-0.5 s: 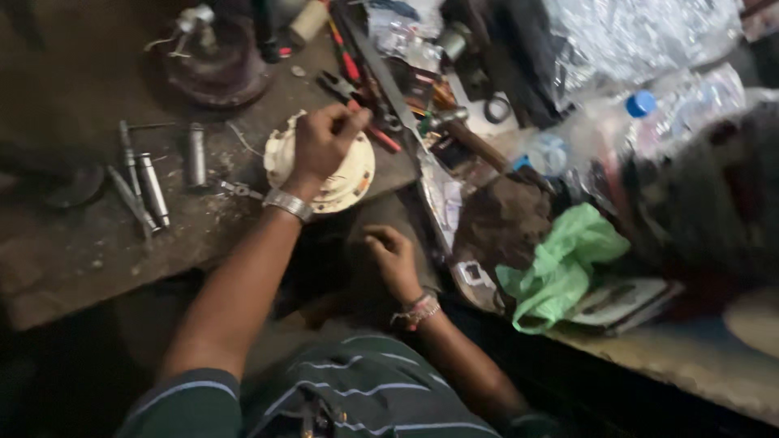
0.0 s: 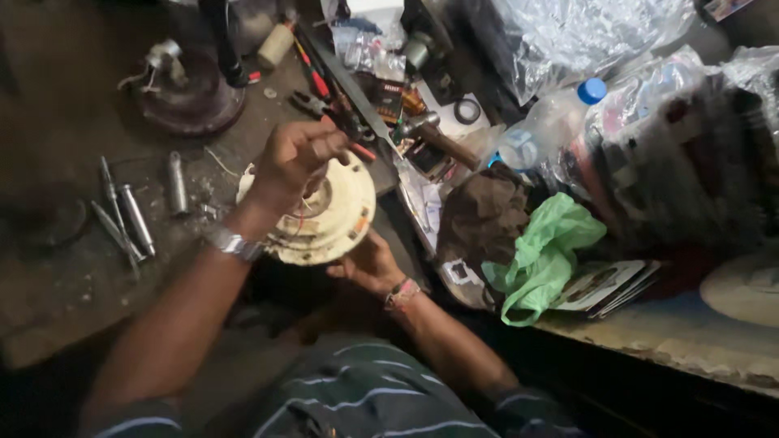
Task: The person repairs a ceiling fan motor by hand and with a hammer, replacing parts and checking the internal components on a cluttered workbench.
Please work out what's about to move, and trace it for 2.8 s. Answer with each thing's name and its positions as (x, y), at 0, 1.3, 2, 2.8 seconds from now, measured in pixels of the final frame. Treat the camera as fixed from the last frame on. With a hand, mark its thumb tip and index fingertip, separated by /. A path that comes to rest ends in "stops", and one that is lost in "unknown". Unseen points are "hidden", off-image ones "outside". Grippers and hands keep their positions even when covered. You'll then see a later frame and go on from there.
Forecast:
cream ceiling fan motor: (308, 207) (309, 195) (284, 172) (288, 176)
left hand: (336, 143)/(340, 168) (326, 29)/(341, 114) (328, 79)/(328, 121) (321, 121)/(315, 145)
right hand: (361, 220)/(333, 228) (338, 254)/(326, 289) (363, 223)/(313, 247) (385, 205)/(321, 199)

